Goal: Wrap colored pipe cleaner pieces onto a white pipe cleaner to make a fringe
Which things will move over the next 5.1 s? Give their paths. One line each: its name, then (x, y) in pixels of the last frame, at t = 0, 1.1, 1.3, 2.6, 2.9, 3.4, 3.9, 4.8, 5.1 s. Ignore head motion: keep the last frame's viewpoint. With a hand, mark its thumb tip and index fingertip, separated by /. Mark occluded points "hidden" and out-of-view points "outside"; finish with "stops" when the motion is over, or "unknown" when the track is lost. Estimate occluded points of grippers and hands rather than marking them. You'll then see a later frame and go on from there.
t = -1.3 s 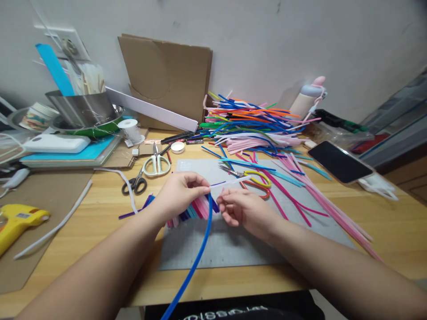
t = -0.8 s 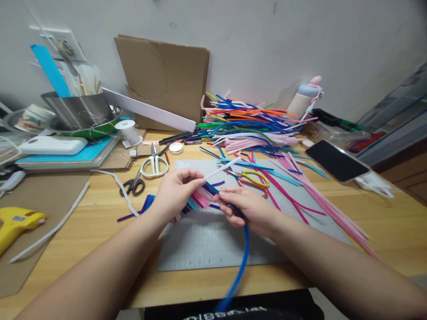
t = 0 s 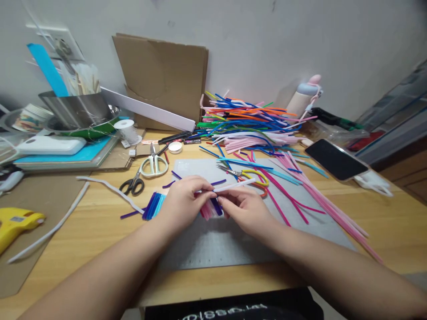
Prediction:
blue pipe cleaner: (220, 204) (219, 204) (219, 204) (229, 227) (235, 234) (216, 193) (244, 235) stops
left hand: (213, 193)/(215, 195) (213, 189)/(211, 191) (213, 191)/(211, 192) (213, 186)/(212, 190) (213, 190)/(212, 193) (209, 183)/(208, 188) (202, 174)/(201, 176) (207, 180)/(205, 180) (208, 180)/(206, 181)
right hand: (218, 199)/(209, 198) (216, 197)/(219, 199) (216, 196)/(219, 199) (205, 211)/(204, 214) (208, 212)/(205, 218) (208, 199)/(207, 202) (210, 187)/(209, 191) (215, 191)/(215, 197) (212, 197)/(214, 200)

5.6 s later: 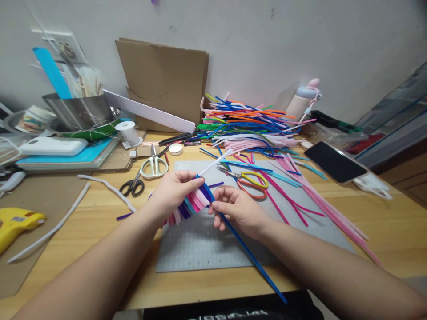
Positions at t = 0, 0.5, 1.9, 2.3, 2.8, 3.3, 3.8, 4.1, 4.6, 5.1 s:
white pipe cleaner with multicolored fringe: (187, 207) (186, 209) (187, 215) (188, 217) (187, 210) stops
blue pipe cleaner: (240, 238) (235, 242) (224, 185) (207, 182) (198, 170) (200, 172) (194, 162) (195, 162) (197, 166) (199, 164)
left hand: (207, 180)/(204, 183) (206, 182)/(205, 186) (211, 198)/(211, 197) (213, 199)/(211, 196) (211, 187)/(206, 186) (211, 190)/(202, 186) (208, 185)/(199, 182) (208, 185)/(200, 183) (207, 184)/(201, 182) (208, 188)/(207, 186)
right hand: (213, 204)/(215, 201) (212, 207)/(216, 205) (214, 206)/(215, 219) (212, 205)/(210, 219) (210, 204)/(211, 214) (212, 207)/(217, 220) (216, 194)/(211, 204) (211, 202)/(213, 212) (212, 203)/(216, 213) (211, 207)/(217, 219)

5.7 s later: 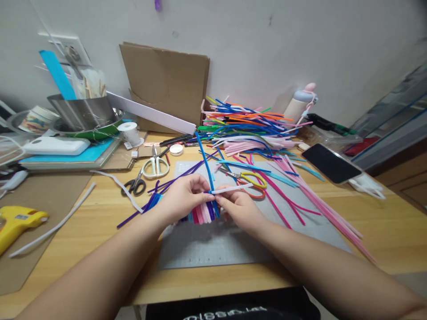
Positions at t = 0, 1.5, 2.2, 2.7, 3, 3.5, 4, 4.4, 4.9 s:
white pipe cleaner with multicolored fringe: (190, 214) (184, 208) (190, 208) (186, 206) (186, 206) (186, 208) (192, 212) stops
blue pipe cleaner: (209, 174) (234, 243) (235, 231) (211, 231) (216, 231) (233, 220) (220, 208) (221, 207) (224, 215)
left hand: (214, 197)/(209, 191) (211, 196)/(216, 196) (212, 192)/(215, 191) (217, 197)/(223, 198) (215, 197)/(222, 195) (211, 192)/(217, 192) (216, 195)/(219, 195) (218, 194)/(217, 194) (214, 192)/(211, 191)
right hand: (215, 198)/(213, 200) (216, 200)/(218, 209) (215, 197)/(218, 201) (217, 199)/(219, 197) (219, 198)/(222, 200) (217, 194)/(218, 195) (217, 196)/(219, 192) (217, 197)/(218, 197) (216, 202)/(218, 204)

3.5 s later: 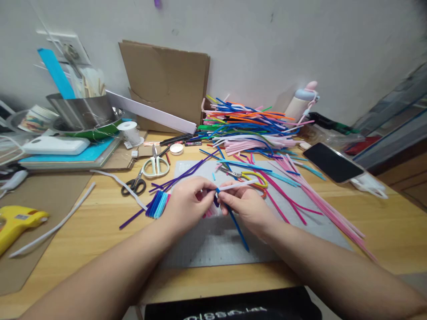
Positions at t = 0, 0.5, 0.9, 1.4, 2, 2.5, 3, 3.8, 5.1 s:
white pipe cleaner with multicolored fringe: (187, 208) (192, 212) (193, 215) (190, 214) (190, 209) stops
blue pipe cleaner: (234, 220) (221, 208) (222, 207) (225, 215) (225, 206) (223, 201) (221, 200) (221, 199) (217, 195)
left hand: (212, 192)/(218, 192) (217, 195)/(220, 195) (218, 194)/(218, 194) (214, 192)/(211, 191) (208, 180)/(204, 181) (212, 184)/(210, 180) (207, 178)/(204, 179) (207, 180)/(203, 183) (209, 180)/(205, 183)
right hand: (218, 194)/(219, 195) (218, 196)/(220, 192) (218, 197)/(219, 197) (217, 202)/(219, 204) (214, 199)/(217, 201) (211, 203)/(216, 213) (217, 194)/(213, 198) (216, 197)/(221, 205) (214, 201)/(221, 210)

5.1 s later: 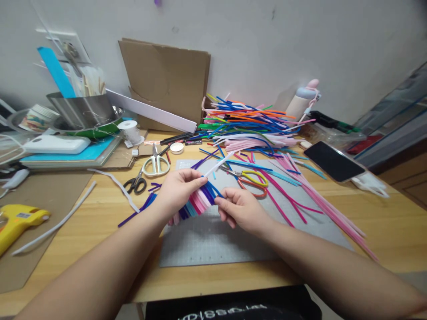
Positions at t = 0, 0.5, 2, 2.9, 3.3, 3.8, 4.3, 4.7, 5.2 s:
blue pipe cleaner: (218, 194) (219, 198) (212, 192) (211, 194) (210, 193) (210, 198) (212, 199) (213, 197) (209, 197)
left hand: (209, 179)/(205, 182) (208, 179)/(205, 182) (214, 187)/(212, 187) (214, 192)/(212, 191) (211, 189)/(208, 191) (212, 194)/(211, 195) (214, 200)/(212, 200) (213, 193)/(211, 193) (215, 196)/(212, 198)
right hand: (214, 200)/(222, 209) (215, 195)/(219, 203) (215, 198)/(215, 203) (215, 200)/(217, 202) (215, 201)/(217, 199) (215, 209)/(219, 208) (218, 212)/(216, 219) (219, 194)/(227, 214) (212, 204)/(210, 211)

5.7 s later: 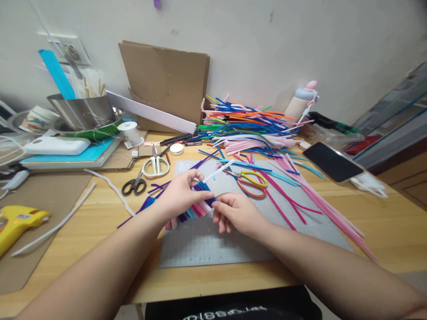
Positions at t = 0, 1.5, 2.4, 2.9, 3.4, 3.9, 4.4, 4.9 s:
blue pipe cleaner: (209, 195) (209, 191) (210, 190) (210, 189) (208, 183) (213, 192) (217, 198) (218, 199)
left hand: (213, 195)/(205, 183) (209, 184)/(206, 185) (209, 182)/(202, 187) (208, 181)/(201, 189) (206, 179)/(203, 182) (214, 190)/(209, 196) (213, 191)/(211, 194) (214, 197)/(215, 191)
right hand: (211, 203)/(214, 214) (212, 202)/(214, 213) (212, 200)/(215, 213) (216, 194)/(216, 210) (220, 194)/(220, 200) (212, 198)/(212, 201) (216, 194)/(213, 197) (217, 193)/(215, 195)

